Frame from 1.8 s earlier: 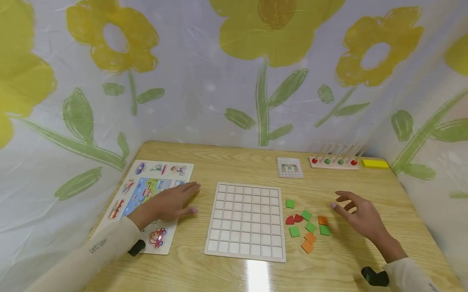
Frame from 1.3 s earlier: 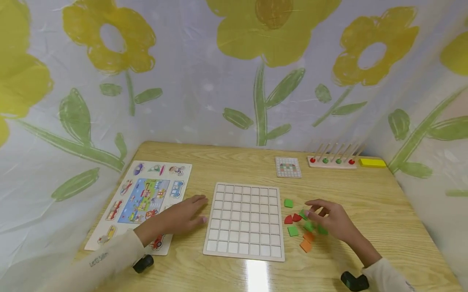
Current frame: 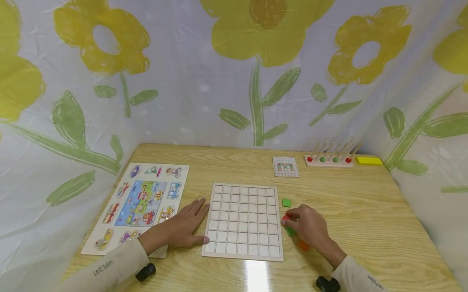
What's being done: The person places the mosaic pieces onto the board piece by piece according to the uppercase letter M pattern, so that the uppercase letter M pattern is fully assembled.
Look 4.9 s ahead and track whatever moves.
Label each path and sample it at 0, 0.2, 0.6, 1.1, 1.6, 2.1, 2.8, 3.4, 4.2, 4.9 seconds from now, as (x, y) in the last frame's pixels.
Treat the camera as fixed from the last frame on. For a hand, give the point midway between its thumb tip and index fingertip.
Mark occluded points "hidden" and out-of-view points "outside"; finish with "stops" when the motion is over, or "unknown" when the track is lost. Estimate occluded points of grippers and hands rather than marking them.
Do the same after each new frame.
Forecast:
red quarter-circle mosaic piece: (285, 219) (285, 219) (284, 218) (284, 217) (289, 210) (285, 206) (270, 206) (264, 208) (254, 207) (245, 206)
right hand: (277, 217) (278, 217) (276, 217) (275, 216) (278, 209) (275, 206) (264, 205) (258, 206) (248, 206) (239, 205)

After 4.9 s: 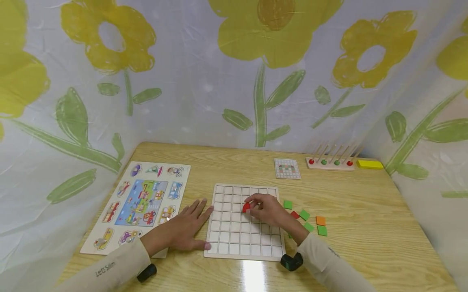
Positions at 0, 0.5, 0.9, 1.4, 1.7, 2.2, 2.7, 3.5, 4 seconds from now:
red quarter-circle mosaic piece: (246, 208) (244, 207) (243, 206) (241, 205) (238, 205) (235, 205) (232, 205) (229, 205) (227, 206)
right hand: (241, 206) (238, 205) (238, 205) (236, 203) (233, 202) (230, 203) (227, 204) (224, 204) (223, 206)

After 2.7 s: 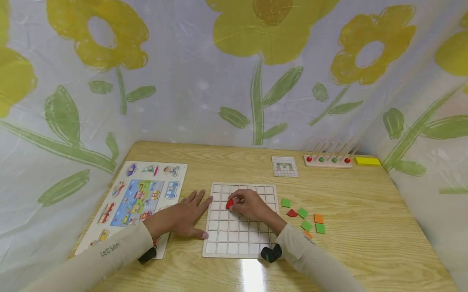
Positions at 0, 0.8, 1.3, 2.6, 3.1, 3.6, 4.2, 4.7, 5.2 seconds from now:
right hand: (224, 203) (221, 203) (221, 206) (228, 199) (249, 195) (268, 197) (277, 201) stops

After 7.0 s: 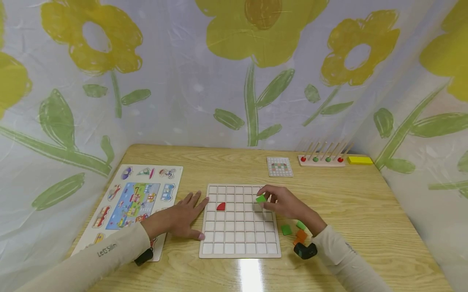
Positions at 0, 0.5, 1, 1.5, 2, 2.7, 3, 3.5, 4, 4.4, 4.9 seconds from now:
green square mosaic piece: (261, 199) (256, 201) (250, 203) (246, 205) (243, 206) (238, 202) (237, 202) (234, 204) (231, 205) stops
right hand: (253, 200) (248, 201) (242, 204) (239, 206) (236, 205) (233, 202) (232, 202) (229, 204) stops

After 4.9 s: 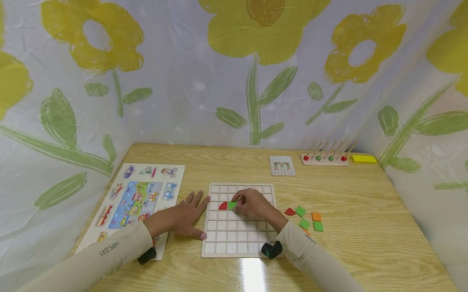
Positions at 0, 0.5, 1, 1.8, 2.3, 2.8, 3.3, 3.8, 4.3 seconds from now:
right hand: (228, 205) (230, 203) (235, 202) (268, 193) (283, 200) (303, 209) (310, 213) (308, 214) (306, 213)

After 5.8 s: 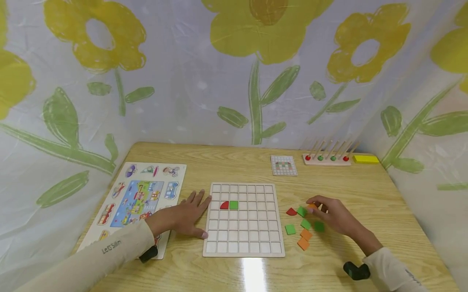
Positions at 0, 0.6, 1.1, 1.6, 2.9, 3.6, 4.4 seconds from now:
orange square mosaic piece: (312, 207) (301, 204) (291, 205) (282, 206) (260, 205) (252, 204) (244, 203)
right hand: (300, 206) (290, 205) (280, 204) (272, 205) (252, 203) (245, 202) (239, 202)

